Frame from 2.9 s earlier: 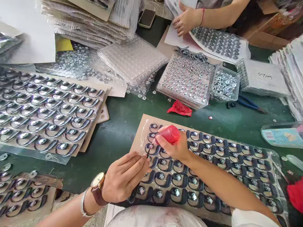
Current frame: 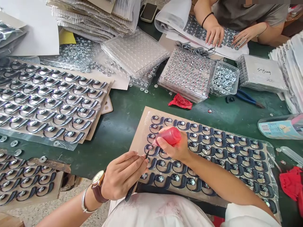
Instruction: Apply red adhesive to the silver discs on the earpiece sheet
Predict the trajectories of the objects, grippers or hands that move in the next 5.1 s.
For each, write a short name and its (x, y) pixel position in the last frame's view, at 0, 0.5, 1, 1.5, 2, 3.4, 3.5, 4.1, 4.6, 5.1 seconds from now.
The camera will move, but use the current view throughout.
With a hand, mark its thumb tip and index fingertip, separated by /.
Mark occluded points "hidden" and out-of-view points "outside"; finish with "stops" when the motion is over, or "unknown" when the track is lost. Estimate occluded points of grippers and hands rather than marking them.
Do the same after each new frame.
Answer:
red adhesive squeeze bottle: (169, 136) (167, 135) (168, 136) (164, 137) (166, 151) (167, 150) (168, 151) (166, 158) (164, 169) (162, 169)
black tweezers: (137, 176) (136, 175) (130, 173) (128, 157) (131, 198) (126, 198) (126, 197) (122, 176) (125, 224) (128, 224)
left hand: (142, 171)/(149, 164) (144, 169)/(150, 164) (140, 164)/(148, 161) (140, 152)/(143, 155) (141, 191)/(145, 184) (137, 184)/(145, 181) (137, 182)/(145, 180) (134, 169)/(140, 172) (137, 212)/(141, 204) (138, 210)/(142, 204)
right hand: (157, 140)/(159, 136) (155, 138)/(157, 138) (157, 137)/(158, 142) (153, 145)/(156, 142) (153, 157)/(155, 149) (156, 152)/(156, 157) (155, 153)/(156, 157) (153, 163)/(155, 154) (150, 176)/(152, 167) (149, 175)/(151, 169)

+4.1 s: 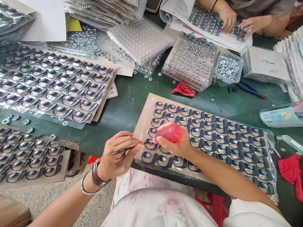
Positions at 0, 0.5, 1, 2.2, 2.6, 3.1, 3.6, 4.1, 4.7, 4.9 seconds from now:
red adhesive squeeze bottle: (169, 134) (167, 145) (165, 146) (168, 145) (165, 149) (212, 133) (217, 100) (196, 92) stops
black tweezers: (128, 149) (130, 190) (133, 191) (128, 185) (123, 173) (126, 183) (153, 144) (172, 116) stops
left hand: (139, 144)/(144, 146) (141, 181)/(144, 175) (142, 181)/(146, 175) (139, 176)/(147, 173) (136, 165)/(142, 167) (139, 170)/(147, 171) (157, 142)/(169, 138) (174, 114)/(181, 113) stops
right hand: (157, 137)/(158, 131) (154, 150)/(155, 144) (153, 149)/(155, 146) (156, 148)/(157, 146) (153, 154)/(154, 150) (210, 132)/(196, 129) (210, 97)/(203, 100) (189, 90)/(186, 92) (185, 92)/(183, 97) (187, 91)/(185, 97)

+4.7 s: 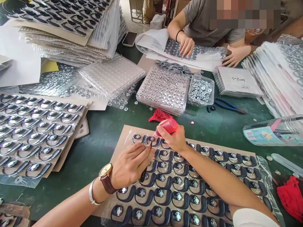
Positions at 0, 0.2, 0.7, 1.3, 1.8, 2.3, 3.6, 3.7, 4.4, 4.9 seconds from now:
red adhesive squeeze bottle: (167, 127) (168, 127) (168, 126) (170, 126) (164, 125) (168, 138) (169, 138) (169, 138) (166, 141) (168, 151)
black tweezers: (146, 162) (146, 161) (146, 161) (137, 153) (135, 146) (139, 178) (140, 176) (139, 176) (131, 159) (131, 198)
left hand: (149, 159)/(156, 153) (148, 159)/(156, 152) (148, 158)/(156, 152) (145, 149)/(153, 146) (145, 144)/(149, 143) (141, 177)/(153, 169) (140, 175)/(154, 168) (141, 173)/(153, 167) (141, 157)/(145, 156) (136, 194)/(147, 187)
right hand: (158, 128)/(158, 131) (159, 127)/(160, 132) (158, 126)/(158, 132) (161, 125)/(163, 134) (153, 130)/(157, 134) (158, 140)/(159, 139) (159, 139)/(159, 142) (159, 139)/(160, 143) (156, 143)/(156, 145) (157, 151)/(157, 151)

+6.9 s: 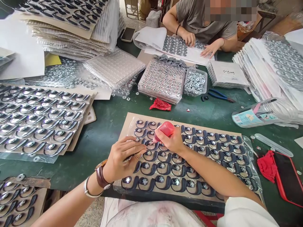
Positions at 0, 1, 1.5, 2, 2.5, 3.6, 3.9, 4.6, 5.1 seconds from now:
red adhesive squeeze bottle: (164, 131) (163, 142) (165, 141) (164, 140) (166, 141) (164, 155) (161, 157) (164, 154) (165, 154)
black tweezers: (134, 155) (140, 182) (140, 182) (139, 181) (134, 176) (133, 201) (135, 201) (134, 202) (130, 200)
left hand: (143, 151)/(148, 150) (142, 180)/(150, 172) (144, 178)/(150, 171) (142, 177)/(150, 171) (141, 170)/(149, 168) (139, 195)/(146, 190) (139, 197)/(147, 190) (138, 197)/(147, 189) (137, 189)/(146, 186)
right hand: (156, 131)/(156, 136) (153, 145)/(154, 146) (155, 144)/(156, 145) (154, 142)/(155, 144) (157, 140)/(158, 148) (152, 161)/(154, 158) (150, 163)/(151, 159) (154, 156)/(155, 157) (155, 156)/(156, 162)

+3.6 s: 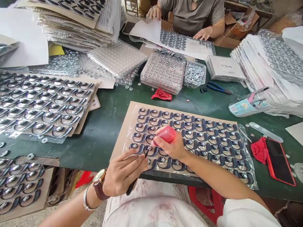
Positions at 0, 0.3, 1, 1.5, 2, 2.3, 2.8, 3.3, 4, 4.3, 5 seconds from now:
red adhesive squeeze bottle: (165, 135) (163, 138) (166, 135) (166, 134) (163, 137) (168, 133) (173, 146) (164, 154) (167, 149) (165, 150) (165, 152)
black tweezers: (138, 173) (139, 173) (138, 173) (135, 171) (129, 158) (129, 161) (132, 192) (137, 196) (137, 196) (137, 196) (129, 185)
left hand: (142, 169)/(149, 164) (143, 170)/(150, 164) (142, 169)/(150, 164) (141, 164)/(149, 160) (139, 154)/(146, 154) (140, 156)/(145, 157) (141, 179)/(146, 175) (143, 190)/(148, 183) (142, 189)/(147, 182) (142, 188)/(147, 182) (139, 177)/(146, 178)
right hand: (154, 139)/(156, 139) (152, 142)/(153, 140) (156, 136)/(157, 138) (157, 135)/(158, 142) (154, 142)/(154, 142) (160, 144)/(161, 141) (162, 150)/(163, 148) (151, 160)/(154, 154) (156, 152)/(158, 150) (153, 153)/(155, 152) (154, 156)/(155, 155)

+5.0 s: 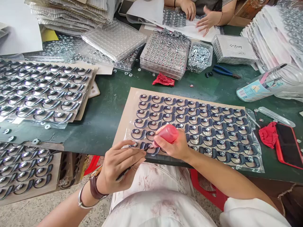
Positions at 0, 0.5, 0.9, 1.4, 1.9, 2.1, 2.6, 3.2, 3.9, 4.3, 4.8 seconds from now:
red adhesive squeeze bottle: (166, 135) (179, 133) (187, 129) (195, 136) (189, 137) (190, 136) (191, 134) (192, 134) (194, 135) (194, 136) (192, 138)
black tweezers: (131, 165) (129, 167) (136, 170) (163, 172) (166, 174) (166, 173) (165, 173) (165, 172) (163, 169) (161, 168) (159, 159)
left hand: (140, 159)/(147, 158) (140, 157)/(148, 157) (143, 162)/(153, 160) (167, 168)/(172, 162) (170, 172)/(174, 163) (170, 171)/(174, 161) (169, 168)/(174, 161) (169, 167)/(174, 161) (169, 163)/(174, 158) (167, 162)/(172, 157) (165, 155)/(174, 152)
right hand: (155, 139)/(157, 139) (168, 146)/(166, 138) (179, 142)/(176, 134) (183, 140)/(184, 134) (177, 141)/(179, 137) (179, 139)/(180, 137) (181, 136)/(182, 138) (180, 136)/(181, 136) (182, 136)/(182, 138) (182, 137)/(183, 142) (180, 141)/(180, 139)

